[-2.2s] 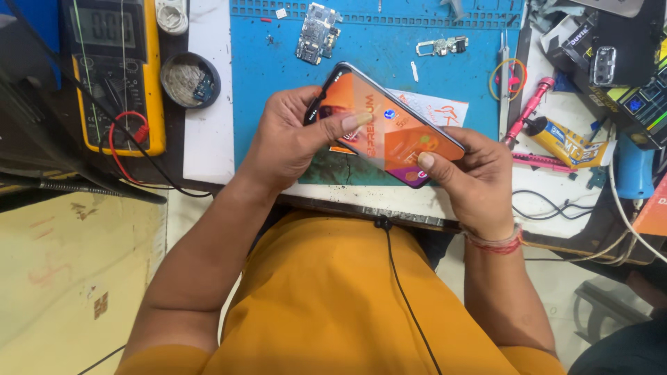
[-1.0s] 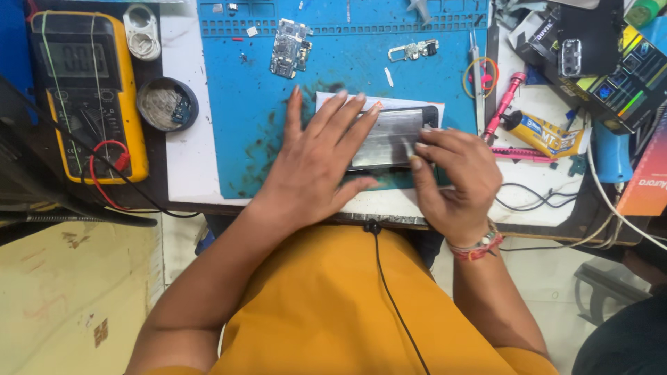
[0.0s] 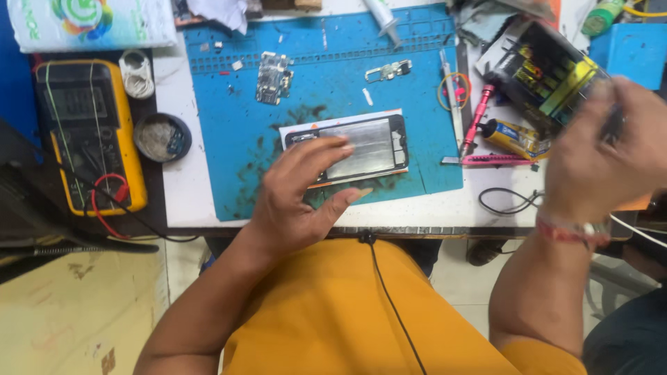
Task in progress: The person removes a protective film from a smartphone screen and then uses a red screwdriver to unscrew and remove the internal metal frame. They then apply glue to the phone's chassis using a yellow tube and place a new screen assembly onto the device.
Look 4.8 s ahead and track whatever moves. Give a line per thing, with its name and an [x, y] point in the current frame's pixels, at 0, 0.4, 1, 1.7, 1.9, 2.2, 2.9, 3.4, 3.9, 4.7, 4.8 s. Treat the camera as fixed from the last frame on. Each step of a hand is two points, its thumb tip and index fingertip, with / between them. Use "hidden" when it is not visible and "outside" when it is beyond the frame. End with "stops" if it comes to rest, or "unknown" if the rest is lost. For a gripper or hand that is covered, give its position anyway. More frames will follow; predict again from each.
dark blue phone back cover: [610, 123] [326, 117] [340, 149] [371, 197] [365, 199] [363, 222] [266, 163] [257, 167] [220, 169] [228, 164] [228, 164]
yellow glue tube: [516, 140] [516, 140] [516, 140] [516, 140] [516, 140] [516, 140] [516, 140] [544, 137] [420, 153] [357, 186] [367, 186]
black and yellow tool box: [552, 78] [556, 59] stops
left hand: [357, 197]/[347, 146] [325, 124]/[358, 106] [334, 158]/[365, 141] [364, 209]/[381, 209] [360, 210]/[371, 201] [357, 194]/[353, 197] [185, 138]/[200, 137] [298, 198]/[314, 172] [280, 220]/[288, 193] [366, 233]/[375, 214] [371, 244]/[378, 226]
right hand: [587, 101]/[596, 83] [392, 192]/[390, 185] [435, 162]/[449, 147] [420, 169]/[417, 133] [405, 170]/[404, 155] [375, 184]/[383, 189] [421, 185]/[415, 183] [523, 143]/[558, 117] [424, 203]/[417, 150] [388, 217]/[383, 167] [405, 197]/[399, 164]

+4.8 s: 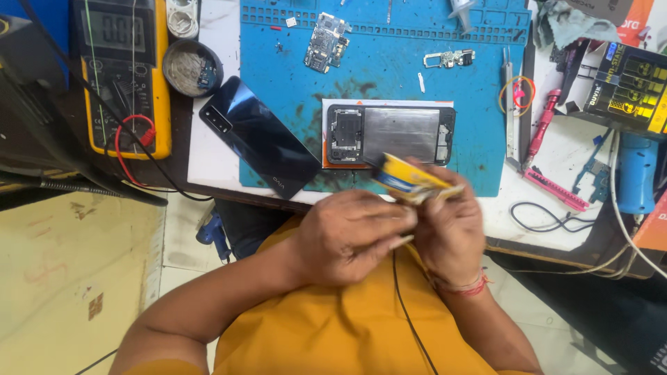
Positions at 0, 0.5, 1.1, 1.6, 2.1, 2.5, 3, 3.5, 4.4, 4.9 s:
phone chassis with metal plate: [391, 135] [375, 135] [374, 133] [380, 134] [381, 134] [382, 133] [370, 136] [371, 128] [365, 127] [365, 129]
yellow glue tube: [414, 180] [398, 121] [355, 110] [448, 112] [479, 139] [504, 163] [342, 130] [313, 145] [315, 148] [321, 134]
left hand: [396, 241]/[409, 224] [389, 211]/[379, 150] [388, 211]/[370, 148] [392, 214]/[373, 151] [396, 214]/[373, 151] [395, 213]/[377, 150] [345, 178]/[280, 103] [341, 167]/[282, 98] stops
right hand: [436, 198]/[432, 164] [412, 133]/[423, 113] [387, 117]/[371, 102] [484, 113]/[462, 102] [520, 147]/[495, 135] [507, 166]/[516, 160] [363, 135]/[359, 121] [355, 155]/[330, 137] [360, 155]/[337, 142] [363, 144]/[345, 132]

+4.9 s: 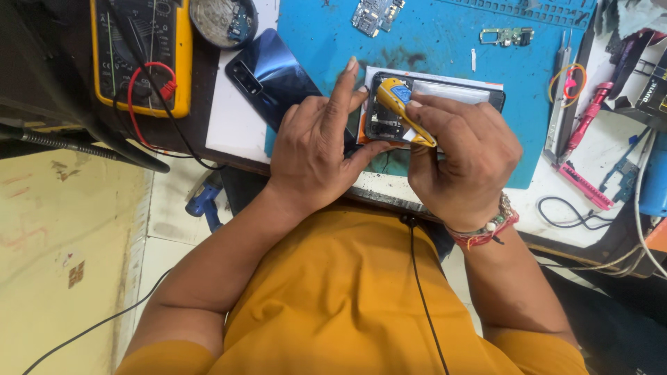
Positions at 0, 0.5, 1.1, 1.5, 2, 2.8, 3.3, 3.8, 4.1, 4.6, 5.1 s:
phone chassis with metal plate: [435, 110] [436, 113] [439, 113] [443, 119] [444, 121] [443, 122] [440, 120] [439, 122] [448, 128] [455, 125] [455, 125]
yellow glue tube: [403, 109] [396, 148] [422, 168] [506, 178] [548, 185] [561, 161] [551, 179] [558, 190] [608, 122] [642, 91] [642, 91]
left hand: [389, 151]/[348, 63] [384, 150]/[353, 66] [380, 152]/[371, 75] [391, 153]/[381, 86] [391, 152]/[378, 87] [391, 153]/[377, 89] [391, 153]/[375, 88] [391, 155]/[375, 90] [395, 159]/[379, 89] [423, 227]/[425, 212] [507, 317]/[508, 215]
right hand: [427, 128]/[416, 111] [419, 168]/[401, 147] [444, 184]/[427, 166] [502, 177]/[509, 175] [538, 180]/[552, 180] [550, 161]/[564, 160] [543, 180]/[557, 174] [549, 185]/[562, 180] [580, 142]/[611, 128] [412, 258]/[450, 202] [599, 269]/[620, 193]

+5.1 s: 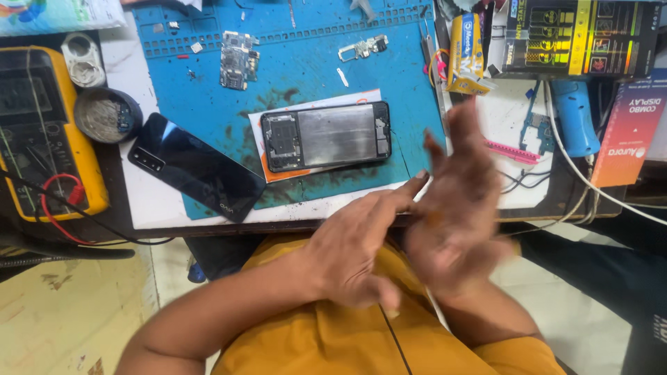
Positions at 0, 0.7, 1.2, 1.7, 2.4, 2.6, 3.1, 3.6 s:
phone chassis with metal plate: [325, 136] [327, 139] [334, 144] [423, 300] [335, 141] [326, 138] [331, 133] [331, 133]
dark blue phone back cover: [197, 168] [197, 168] [197, 168] [197, 168] [197, 168] [197, 168] [186, 171] [184, 173]
left hand: [399, 301]/[407, 199] [342, 248]/[340, 232] [326, 232]/[329, 222] [298, 246]/[297, 242] [242, 230]/[230, 208] [209, 231]/[197, 204] [104, 278]/[91, 233] [82, 279]/[64, 232]
right hand: [476, 228]/[472, 150] [350, 166]/[358, 100] [343, 169]/[359, 124] [429, 278]/[428, 256] [344, 138]/[344, 116] [321, 151]/[325, 136] [225, 232]/[219, 165] [236, 231]/[224, 175]

